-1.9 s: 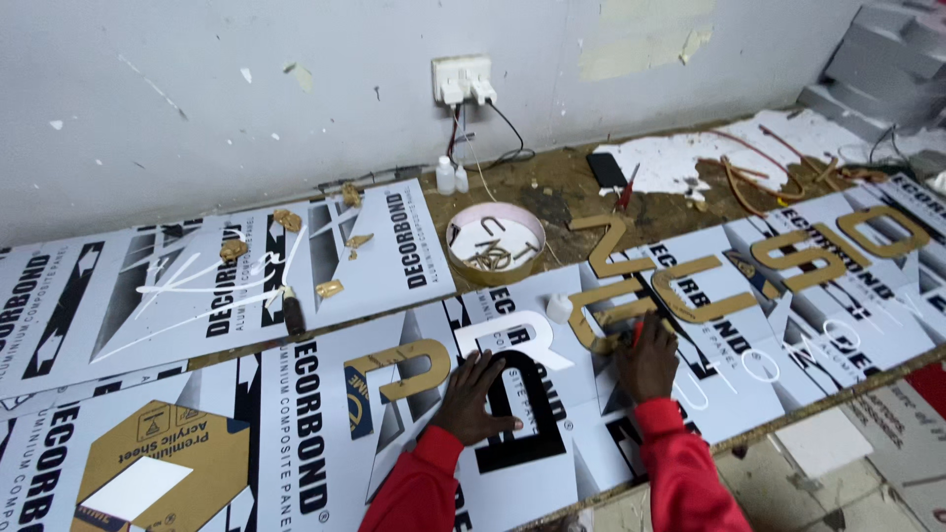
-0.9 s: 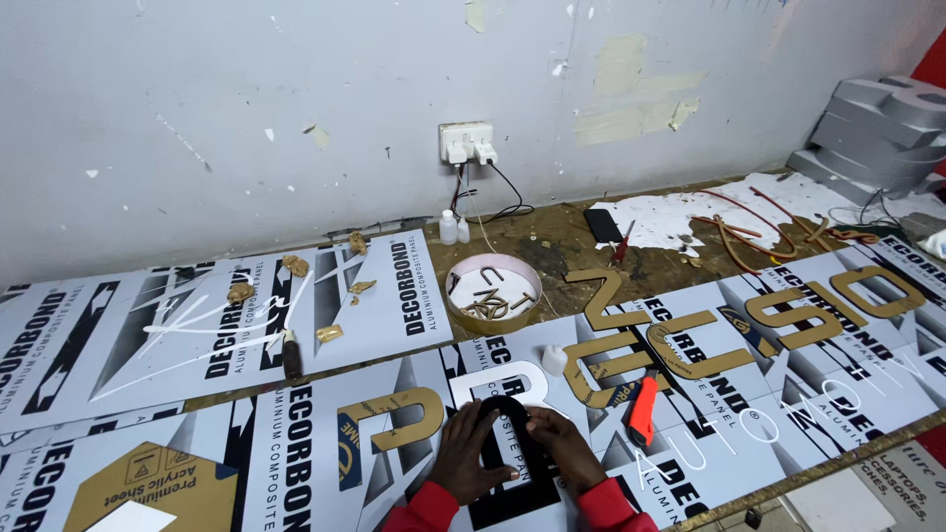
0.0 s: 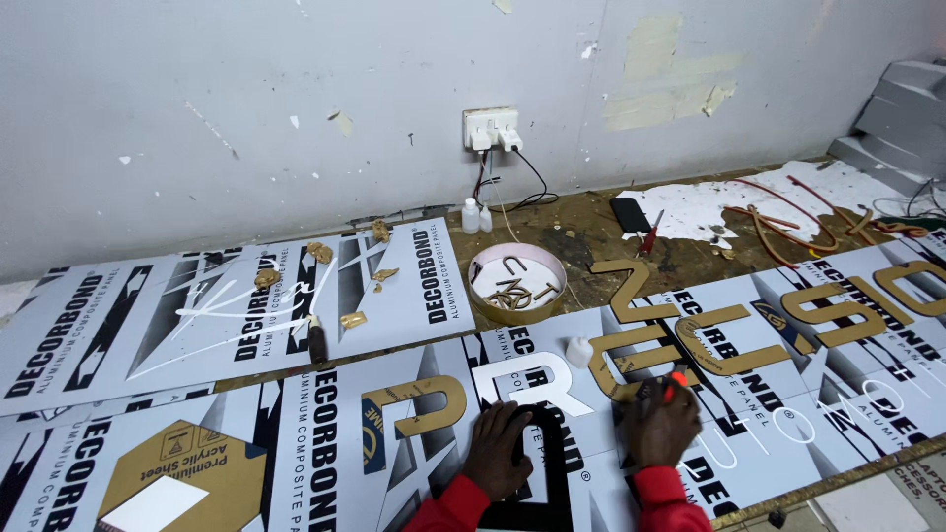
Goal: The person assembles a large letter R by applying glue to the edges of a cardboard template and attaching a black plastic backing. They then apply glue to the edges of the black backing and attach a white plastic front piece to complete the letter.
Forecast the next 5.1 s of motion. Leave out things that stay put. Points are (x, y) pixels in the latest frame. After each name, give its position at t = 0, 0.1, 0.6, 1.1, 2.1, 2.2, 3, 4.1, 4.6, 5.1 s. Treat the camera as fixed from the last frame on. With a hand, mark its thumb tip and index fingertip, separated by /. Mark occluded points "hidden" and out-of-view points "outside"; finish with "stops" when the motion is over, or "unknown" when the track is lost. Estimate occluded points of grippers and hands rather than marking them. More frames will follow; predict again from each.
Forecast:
orange utility knife: (674, 386) (677, 385) (664, 390) (584, 411) (580, 417) (579, 418) (579, 416) (576, 413) (586, 410) (588, 409)
left hand: (524, 463)/(530, 415) (525, 460)/(529, 415) (529, 449)/(527, 416) (526, 427)/(524, 408) (538, 398)/(550, 383) (538, 400)/(550, 383) (539, 401)/(554, 384) (537, 399)/(552, 384) (551, 382)/(546, 383) (556, 381)/(542, 369)
right hand: (631, 400)/(668, 379) (639, 407)/(670, 379) (655, 405)/(670, 379) (587, 411)/(585, 385) (584, 414)/(579, 400) (585, 415)/(579, 400) (582, 414)/(577, 399) (578, 414)/(574, 398) (589, 415)/(588, 392) (590, 413)/(590, 391)

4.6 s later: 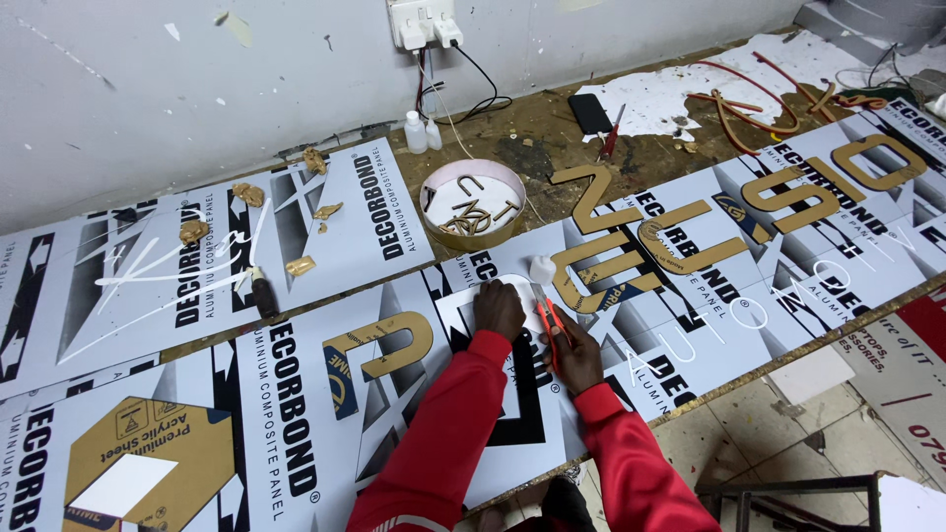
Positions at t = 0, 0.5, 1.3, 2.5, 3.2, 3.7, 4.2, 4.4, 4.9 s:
black plastic letter R: (516, 387) (516, 387) (516, 387) (516, 387) (516, 387) (516, 387) (516, 387) (496, 389) (509, 388)
left hand: (516, 300)/(512, 300) (521, 298)/(507, 288) (520, 296)/(513, 299) (506, 296)/(511, 295) (456, 306)/(462, 309) (463, 293)/(466, 291) (473, 321)/(468, 322) (476, 342)/(470, 336) (470, 337)/(472, 337)
right hand: (555, 328)/(553, 306) (556, 326)/(555, 305) (556, 327)/(555, 304) (557, 327)/(556, 305) (556, 327)/(555, 307) (554, 326)/(553, 306) (550, 326)/(552, 309) (512, 356)/(545, 315) (527, 374)/(544, 324)

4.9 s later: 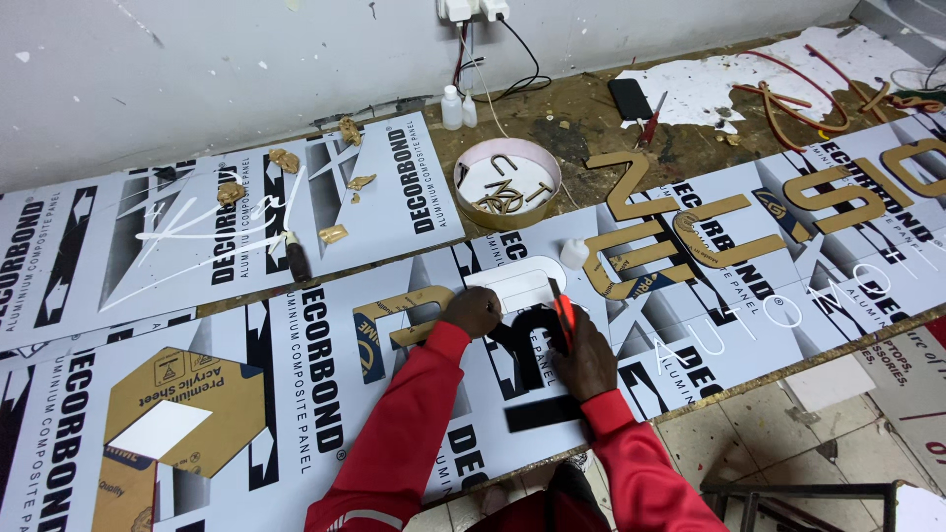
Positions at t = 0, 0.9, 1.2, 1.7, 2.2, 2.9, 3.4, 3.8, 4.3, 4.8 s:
black plastic letter R: (535, 366) (595, 338) stops
orange utility knife: (563, 313) (650, 302) (648, 301) stops
left hand: (497, 314)/(499, 315) (503, 323)/(504, 324) (510, 322)/(510, 326) (513, 315)/(508, 322) (535, 323)/(520, 311) (535, 314)/(533, 315) (542, 316)/(540, 322) (498, 317)/(504, 319) (476, 337)/(485, 334) (459, 296)/(468, 316)
right hand: (553, 354)/(574, 306) (619, 328)/(661, 296) (616, 325)/(659, 295) (613, 325)/(653, 298) stops

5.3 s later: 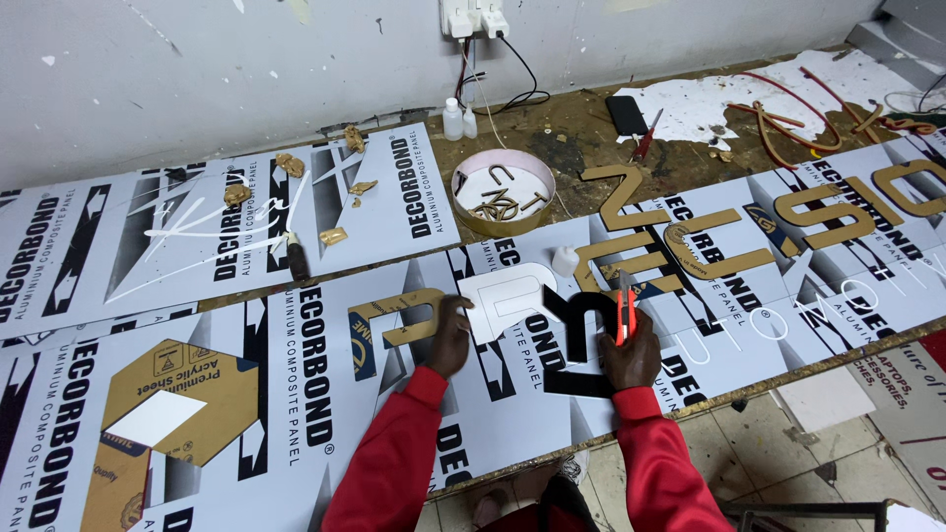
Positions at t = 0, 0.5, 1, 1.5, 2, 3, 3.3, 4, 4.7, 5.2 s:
black plastic letter R: (581, 343) (583, 344) (582, 343) (582, 342) (581, 342) (573, 343) (565, 345) (492, 266) (409, 258) (412, 260)
small white glue bottle: (565, 262) (565, 262) (565, 262) (565, 262) (565, 262) (565, 262) (562, 259) (585, 274) (572, 291) (566, 293)
crumpled scrap of dark protective film: hidden (376, 261) (384, 237) (384, 237) (384, 237) (384, 237) (384, 237) (384, 237) hidden hidden
left hand: (461, 327)/(468, 303) (333, 248)/(361, 265) (416, 265)/(428, 272) (451, 284)/(466, 291) (483, 299)/(490, 309) (582, 411)/(575, 372) (571, 396)/(568, 370) (487, 319)/(487, 307) (428, 291)/(419, 283) (433, 297)/(424, 289)
right hand: (602, 335)/(634, 309) (602, 335)/(635, 311) (600, 335)/(630, 310) (604, 330)/(632, 310) (602, 327)/(627, 307) (565, 285)/(592, 249) (555, 267)/(564, 253) (578, 279)/(587, 267) (567, 294)/(575, 280) (560, 296)/(569, 280)

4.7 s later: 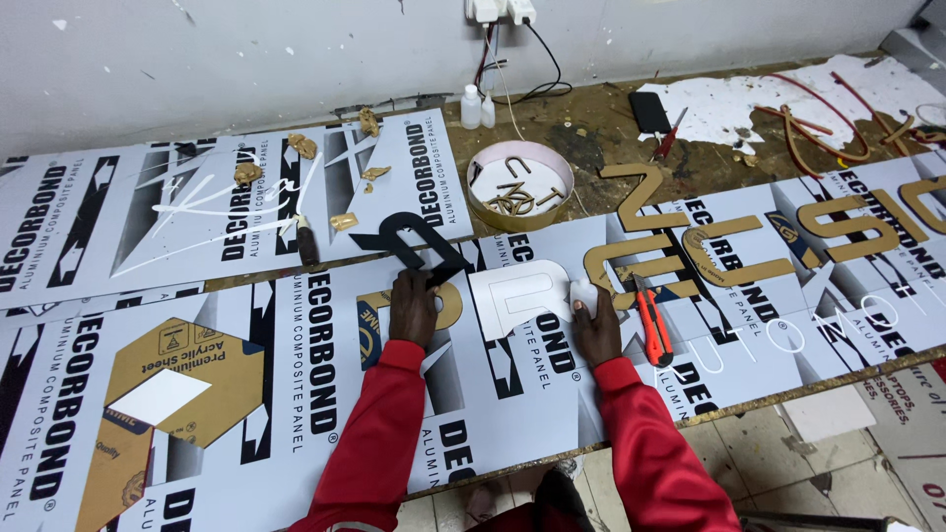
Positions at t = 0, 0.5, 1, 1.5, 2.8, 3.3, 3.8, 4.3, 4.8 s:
small white glue bottle: (584, 296) (578, 297) (580, 297) (581, 299) (507, 265) (498, 268) (499, 269) (520, 267) (528, 265)
left hand: (436, 286)/(427, 277) (441, 293)/(432, 284) (440, 291)/(434, 285) (383, 279)/(389, 273) (434, 302)/(419, 289) stops
right hand: (579, 298)/(587, 284) (571, 300)/(581, 284) (569, 298)/(580, 286) (574, 296)/(582, 286) (494, 264)/(505, 257) (487, 269)/(500, 263) (486, 269)/(500, 264) (508, 267)/(521, 264) (518, 263)/(530, 261)

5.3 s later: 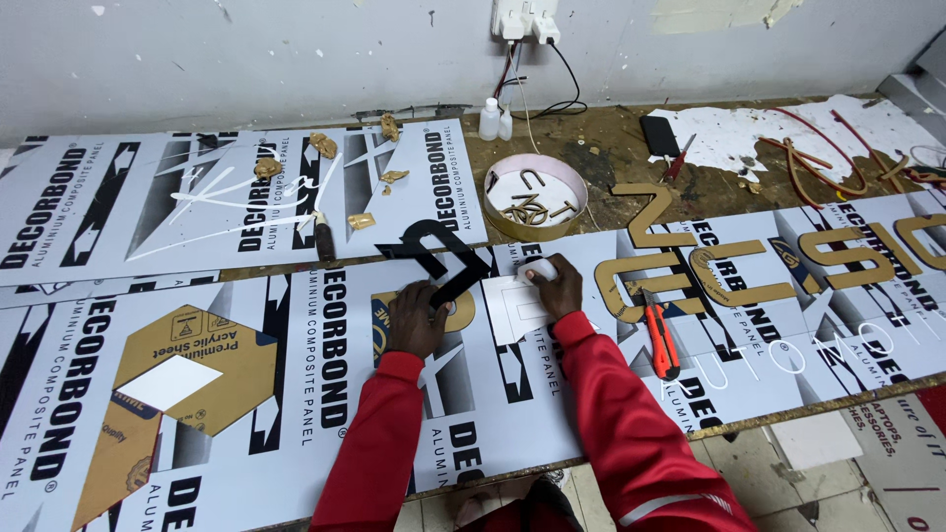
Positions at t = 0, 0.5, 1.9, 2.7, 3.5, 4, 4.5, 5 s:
small white glue bottle: (538, 270) (579, 268) (597, 282) (576, 297) (554, 301) (591, 305) (604, 317) (615, 322)
right hand: (528, 270)/(541, 266) (569, 270)/(582, 268) (584, 282)/(598, 281) (564, 297)/(575, 295) (541, 300)/(551, 296) (580, 303)/(592, 300) (589, 313)/(603, 313) (601, 321)/(615, 317)

